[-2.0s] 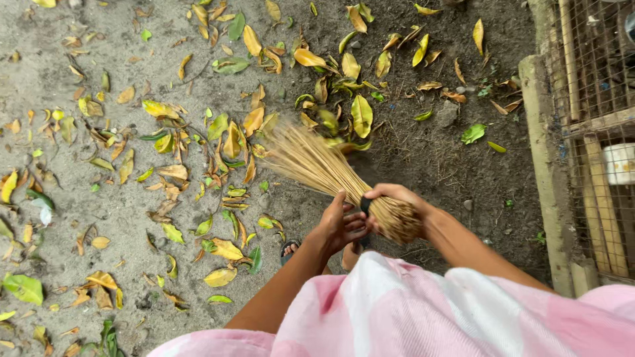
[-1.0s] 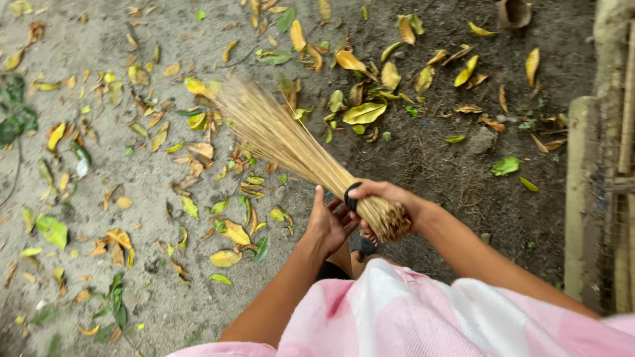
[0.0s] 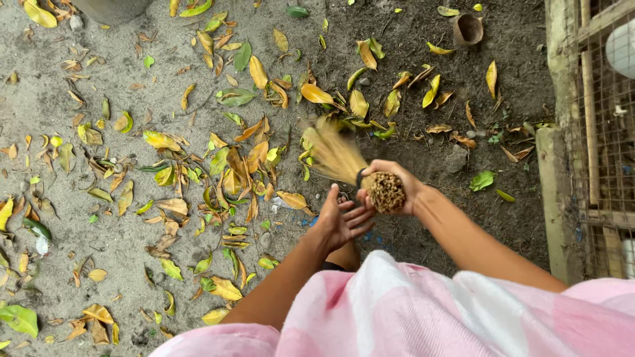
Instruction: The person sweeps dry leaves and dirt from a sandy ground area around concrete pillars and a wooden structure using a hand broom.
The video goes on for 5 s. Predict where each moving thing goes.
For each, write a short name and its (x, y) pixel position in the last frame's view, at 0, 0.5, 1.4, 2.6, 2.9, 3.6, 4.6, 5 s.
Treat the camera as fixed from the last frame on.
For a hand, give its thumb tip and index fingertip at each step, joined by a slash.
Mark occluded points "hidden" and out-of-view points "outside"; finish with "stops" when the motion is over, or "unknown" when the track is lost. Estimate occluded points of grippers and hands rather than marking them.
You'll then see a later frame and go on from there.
straw hand broom: (355, 171) (422, 137) (519, 154) (523, 112) (476, 87) (487, 93) (426, 93) (364, 109)
left hand: (334, 186)/(353, 202) (393, 152)/(405, 166) (491, 146)/(494, 160) (457, 123)/(463, 137) (468, 115)/(474, 133) (474, 115)/(472, 130) (427, 98)/(445, 116) (375, 114)/(382, 130)
right hand: (369, 172)/(363, 182) (416, 152)/(408, 163) (512, 158)/(499, 167) (520, 108)/(517, 115) (532, 125)/(515, 125) (526, 112)/(512, 122) (437, 102)/(430, 109) (383, 109)/(377, 124)

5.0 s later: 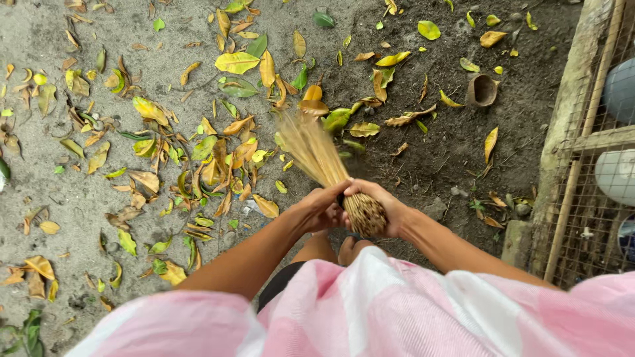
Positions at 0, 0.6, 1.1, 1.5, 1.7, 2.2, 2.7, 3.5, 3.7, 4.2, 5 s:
straw hand broom: (335, 177) (364, 184) (299, 106) (421, 164) (367, 113) (435, 88) (502, 130) (525, 129) (484, 103) (532, 119) (515, 108)
left hand: (347, 180)/(351, 196) (368, 164)/(371, 181) (300, 115)/(305, 126) (379, 144)/(383, 156) (337, 122)/(351, 143) (419, 95)/(424, 116) (445, 106)/(450, 121) (457, 102)/(460, 119) (468, 111)/(459, 130) (472, 96)/(476, 113) (454, 96)/(446, 118)
right hand: (350, 189)/(341, 200) (372, 166)/(360, 164) (312, 113)/(303, 117) (425, 148)/(408, 151) (378, 108)/(369, 119) (437, 89)/(423, 100) (503, 125)/(494, 134) (518, 119)/(508, 126) (509, 122)/(498, 134) (531, 112)/(520, 121) (518, 96)/(507, 105)

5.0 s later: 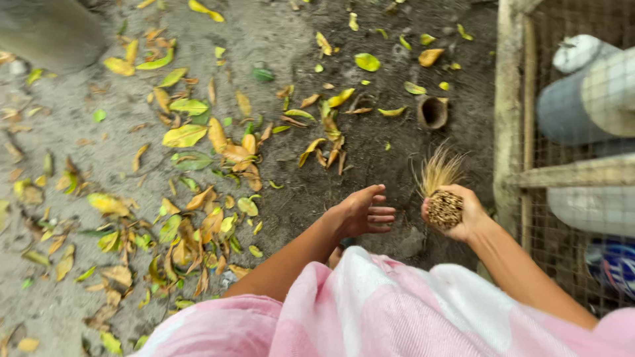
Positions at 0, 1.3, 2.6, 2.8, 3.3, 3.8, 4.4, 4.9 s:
straw hand broom: (442, 195) (218, 97) outside (471, 3) outside outside outside outside
left hand: (381, 188)/(383, 200) (254, 97)/(280, 117) outside/(412, 15) outside/(410, 8) outside/(428, 10) outside outside outside/(431, 2)
right hand: (442, 184)/(433, 192) (250, 95)/(247, 113) (451, 4)/(445, 17) outside/(464, 3) outside outside outside outside

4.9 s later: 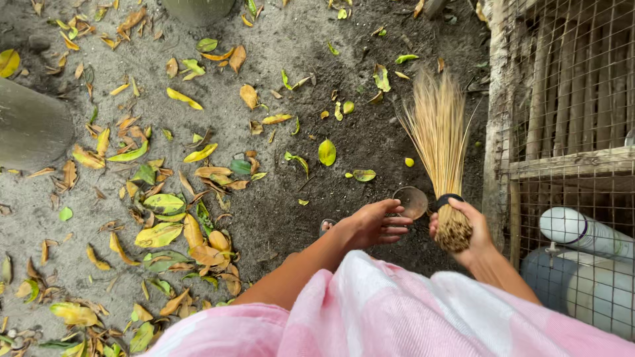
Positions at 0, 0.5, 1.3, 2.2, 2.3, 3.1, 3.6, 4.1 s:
straw hand broom: (444, 167) (329, 188) (388, 199) (341, 194) (289, 221) (206, 229) (22, 271) (134, 167)
left hand: (395, 201)/(404, 209) (355, 190)/(371, 213) (386, 203)/(404, 224) (306, 221)/(324, 231) (280, 231)/(307, 236) (190, 240)/(226, 242) (70, 245)/(95, 240) (134, 194)/(141, 192)
right hand: (453, 201)/(441, 207) (377, 198)/(364, 218) (398, 211)/(389, 220) (337, 187)/(335, 196) (293, 217)/(294, 226) (205, 210)/(196, 220) (137, 265)/(105, 240) (189, 132)/(197, 139)

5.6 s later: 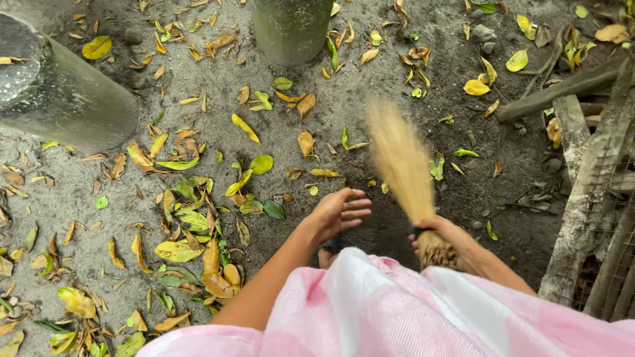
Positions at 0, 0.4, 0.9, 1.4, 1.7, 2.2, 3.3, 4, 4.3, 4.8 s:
straw hand broom: (415, 193) (413, 188) (361, 182) (360, 170) (367, 148) (244, 211) (144, 269) (91, 251) (226, 116) (199, 102)
left hand: (355, 193)/(363, 196) (319, 206)/(328, 206) (322, 214)/(332, 204) (322, 205)/(332, 206) (328, 199)/(340, 201) (261, 222)/(289, 228) (170, 260)/(196, 256) (142, 245)/(180, 236) (189, 151)/(214, 149) (183, 133)/(207, 138)
right hand: (417, 223)/(416, 222) (411, 181)/(402, 189) (385, 197)/(382, 207) (359, 175)/(358, 185) (372, 171)/(373, 174) (271, 205)/(277, 220) (153, 260)/(157, 278) (128, 233)/(143, 241) (218, 113)/(217, 128) (202, 93)/(206, 104)

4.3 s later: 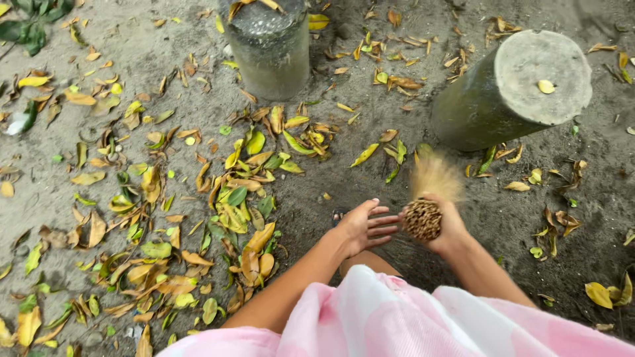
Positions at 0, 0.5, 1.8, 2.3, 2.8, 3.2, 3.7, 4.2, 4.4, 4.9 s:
straw hand broom: (429, 200) (409, 166) (400, 95) (259, 83) (229, 33) outside (264, 19) (310, 29) (280, 59) (294, 20)
left hand: (374, 200)/(388, 209) (379, 181)/(386, 193) (355, 111)/(370, 121) (260, 85)/(276, 105) (257, 60)/(258, 66) (311, 45)/(320, 58) (301, 50)/(298, 71) (329, 68)/(331, 81) (299, 88)/(303, 101) (328, 55)/(330, 56)
right hand: (425, 193)/(411, 201) (416, 161)/(413, 172) (407, 97)/(401, 111) (277, 70)/(279, 91) (319, 66)/(301, 31) (348, 57)/(353, 22) (353, 71)/(344, 36) (379, 100)/(379, 67) (365, 92)/(352, 60) (331, 23)/(337, 35)

